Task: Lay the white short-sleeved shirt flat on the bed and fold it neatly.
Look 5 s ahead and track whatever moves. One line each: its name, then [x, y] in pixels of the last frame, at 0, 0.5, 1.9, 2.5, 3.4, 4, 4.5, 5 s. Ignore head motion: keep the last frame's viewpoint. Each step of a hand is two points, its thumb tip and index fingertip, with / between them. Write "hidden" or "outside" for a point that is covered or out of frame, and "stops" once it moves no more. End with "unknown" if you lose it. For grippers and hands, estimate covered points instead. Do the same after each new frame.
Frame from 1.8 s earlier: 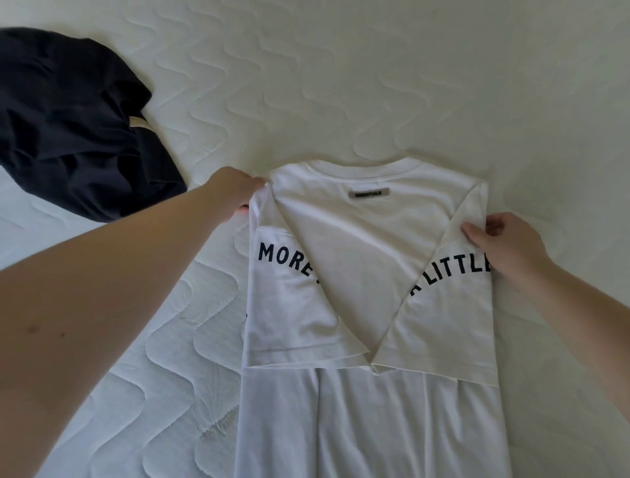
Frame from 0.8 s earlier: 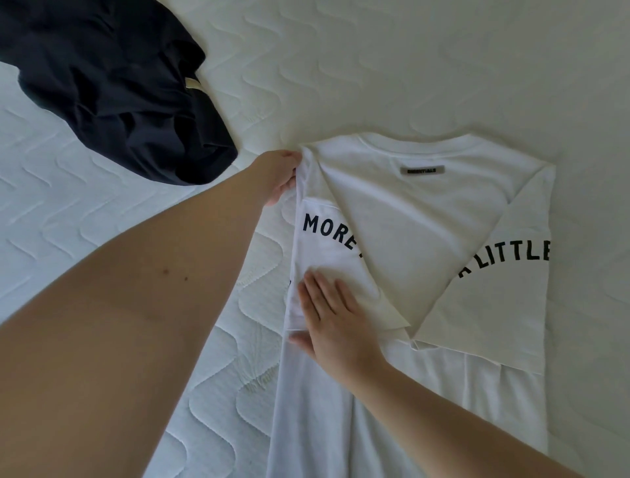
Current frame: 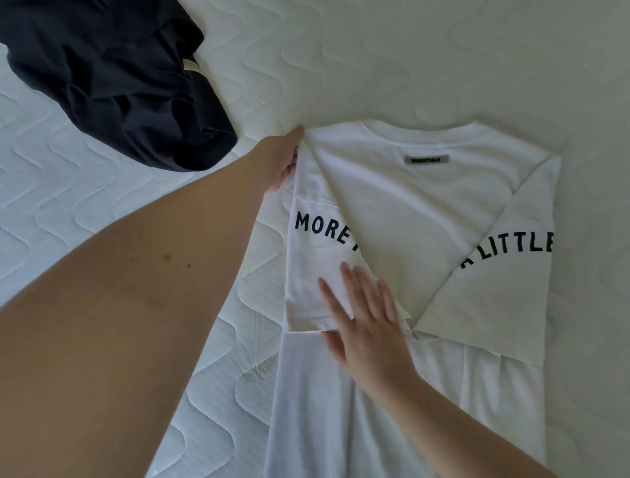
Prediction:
white printed T-shirt: [417, 323] [415, 301] [414, 368] [412, 408] [411, 405] outside outside hidden
left hand: [301, 128]/[310, 145] [306, 132]/[309, 146] outside outside outside outside outside unknown
right hand: [332, 325]/[328, 276] [389, 320]/[378, 285] outside outside outside outside outside unknown

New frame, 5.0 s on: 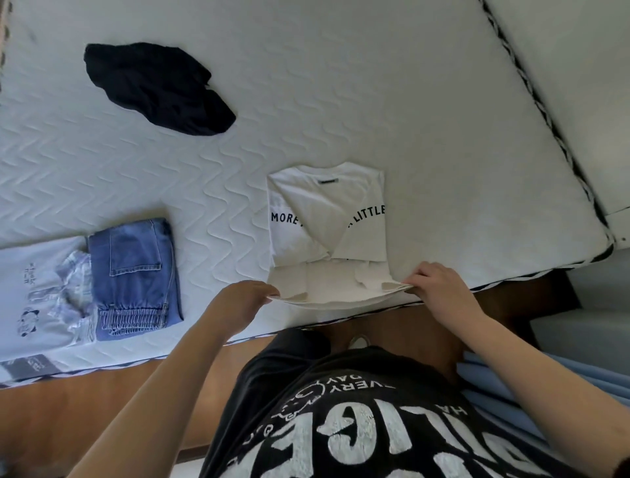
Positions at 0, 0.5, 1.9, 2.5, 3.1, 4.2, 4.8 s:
white printed T-shirt: [329, 241] [319, 201] [328, 218] [328, 193] [329, 87] [329, 177] [331, 179]
left hand: [267, 295]/[277, 294] [263, 220]/[278, 223] [284, 170]/[284, 168] [292, 161]/[290, 156] [268, 97]/[277, 91] [276, 207]/[271, 211] [282, 214]/[275, 216]
right hand: [411, 296]/[408, 290] [399, 228]/[392, 217] [359, 174]/[363, 165] [365, 157]/[366, 152] [387, 96]/[381, 88] [386, 205]/[390, 211] [385, 210]/[390, 213]

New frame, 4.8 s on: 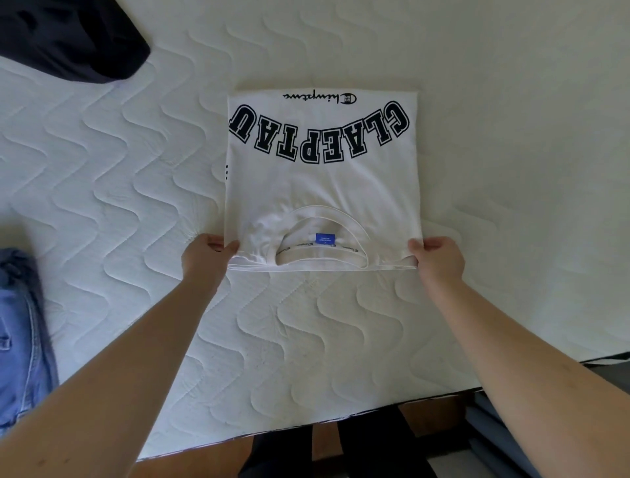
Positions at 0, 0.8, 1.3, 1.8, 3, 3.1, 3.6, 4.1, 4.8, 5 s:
white printed T-shirt: [323, 180] [290, 213] [256, 226] [245, 230] [228, 250] [229, 247] [221, 263] [177, 362] hidden hidden
left hand: [238, 241]/[226, 242] [170, 204]/[169, 210] [142, 214]/[134, 205] [216, 318]/[214, 328] [183, 347]/[187, 345] [184, 345]/[186, 339] [181, 350]/[180, 343] outside unknown
right hand: [411, 239]/[419, 244] [308, 328]/[313, 326] [224, 344]/[230, 351] [238, 268]/[235, 275] [156, 195]/[162, 178] [159, 186]/[165, 173] [200, 160]/[206, 152] [312, 101]/[324, 91] unknown

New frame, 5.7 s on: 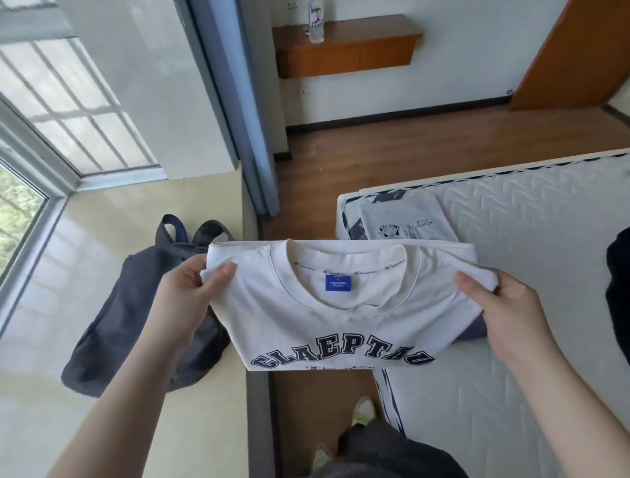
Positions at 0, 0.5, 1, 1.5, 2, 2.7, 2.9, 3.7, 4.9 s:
white printed T-shirt: [345, 307] [322, 210] [273, 150] [297, 105] [328, 59] [359, 36] [377, 35] [454, 54] [409, 125]
left hand: [233, 265]/[236, 263] [234, 192]/[234, 199] [204, 144]/[205, 142] [244, 90]/[247, 90] [286, 43]/[287, 42] [341, 15]/[341, 21] [369, 7]/[370, 10] [471, 28]/[469, 36] [452, 122]/[453, 121]
right hand: [457, 276]/[457, 274] [399, 189]/[399, 185] [334, 125]/[338, 126] [352, 90]/[354, 91] [376, 55]/[377, 55] [393, 41]/[395, 38] [410, 41]/[412, 43] [461, 64]/[463, 69] [374, 130]/[375, 127]

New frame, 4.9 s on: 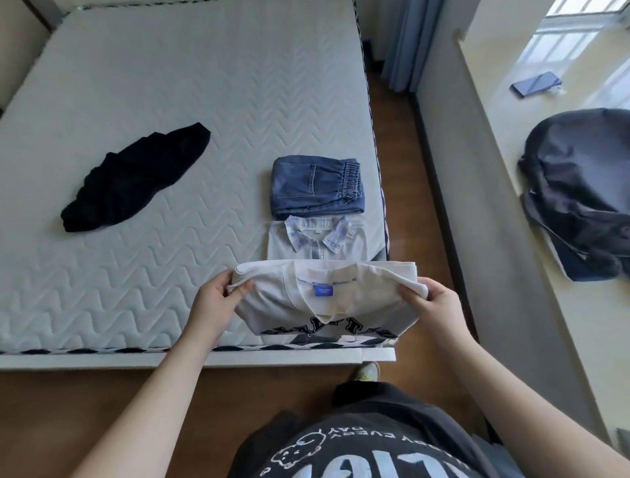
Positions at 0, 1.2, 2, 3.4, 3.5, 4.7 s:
white printed T-shirt: [327, 299] [318, 262] [318, 270] [322, 259] stops
left hand: [251, 282]/[251, 281] [268, 220]/[269, 220] [274, 249]/[265, 251] [310, 298]/[303, 280] [310, 298]/[304, 281] [229, 290]/[230, 261]
right hand: [400, 288]/[398, 288] [362, 225]/[363, 223] [357, 240]/[373, 235] [321, 294]/[330, 278] [320, 294]/[329, 278] [317, 286]/[327, 263]

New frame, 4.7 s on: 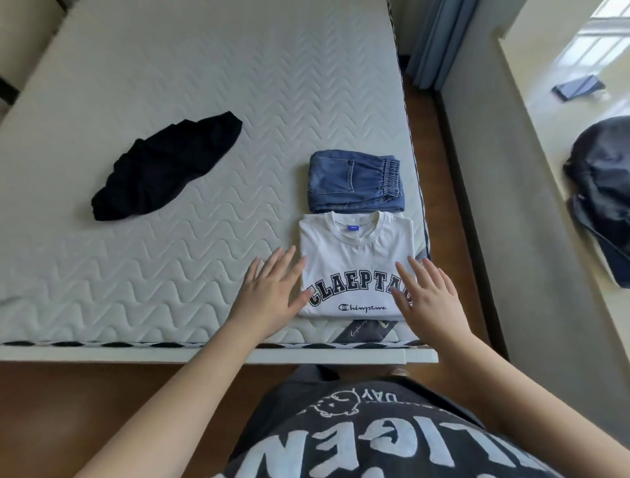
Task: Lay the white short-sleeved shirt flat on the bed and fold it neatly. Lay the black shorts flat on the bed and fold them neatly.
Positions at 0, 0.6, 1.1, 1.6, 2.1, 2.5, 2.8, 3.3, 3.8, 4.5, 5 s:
black shorts: [165, 166] [165, 166] [165, 166] [165, 166] [165, 166] [165, 166] [165, 166] [165, 166] [165, 166] [157, 175] [113, 207]
left hand: [309, 290]/[302, 258] [259, 347]/[241, 305] [28, 460]/[22, 370] outside outside outside outside [16, 196]/[21, 175] [106, 220]/[112, 199] [101, 221]/[103, 212] outside/[5, 159]
right hand: [394, 289]/[400, 264] [378, 303]/[379, 266] [187, 369]/[215, 303] outside outside outside outside/[14, 146] [35, 178]/[52, 155] [116, 218]/[123, 200] [120, 224]/[132, 215] [105, 186]/[94, 162]

